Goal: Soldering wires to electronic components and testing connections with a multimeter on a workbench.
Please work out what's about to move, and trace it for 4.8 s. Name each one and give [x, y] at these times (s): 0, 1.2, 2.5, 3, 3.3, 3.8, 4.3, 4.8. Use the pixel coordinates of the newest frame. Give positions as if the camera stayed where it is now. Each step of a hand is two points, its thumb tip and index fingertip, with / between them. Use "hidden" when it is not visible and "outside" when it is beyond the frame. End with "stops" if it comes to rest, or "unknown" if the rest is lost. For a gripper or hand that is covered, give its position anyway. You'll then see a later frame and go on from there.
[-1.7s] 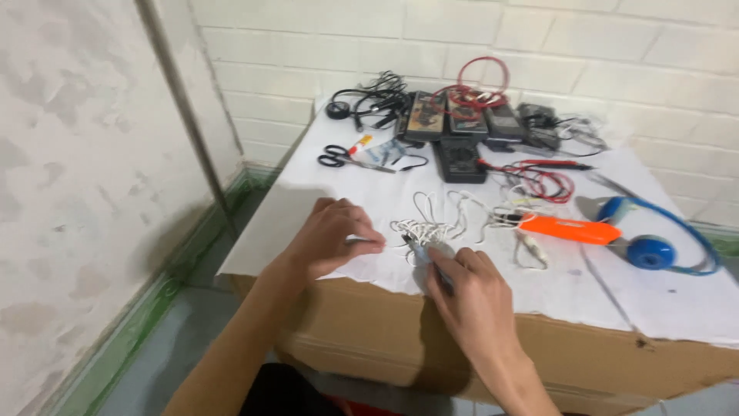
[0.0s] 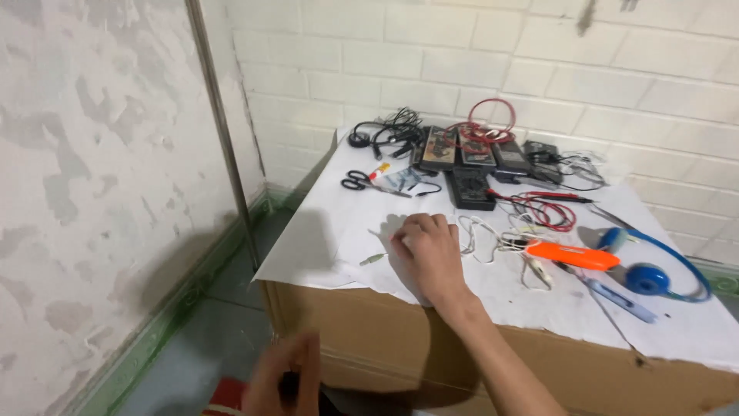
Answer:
tangled white earphone cable: [465, 235] [452, 229] [458, 210] [496, 187] [494, 209] [483, 160] [529, 167] [529, 167]
small green audio jack plug: [372, 259] [372, 259] [372, 259] [372, 259] [372, 259] [406, 255] [443, 250] [482, 246]
right hand: [397, 243]/[399, 241] [445, 191]/[439, 184] [445, 201]/[440, 193] [464, 168]/[452, 171] [460, 171]/[448, 172] [479, 203]/[477, 201] [512, 209]/[511, 188] [492, 245]/[487, 234]

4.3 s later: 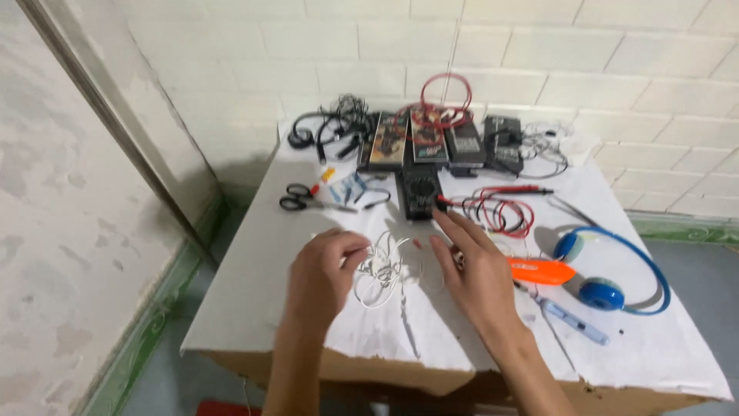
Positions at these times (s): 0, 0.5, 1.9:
small green audio jack plug: [384, 280] [414, 270] [433, 260]
left hand: [364, 255]/[364, 248] [409, 274]/[414, 262] [387, 239]/[388, 231]
right hand: [432, 242]/[432, 215] [414, 284]/[410, 270] [420, 273]/[435, 259]

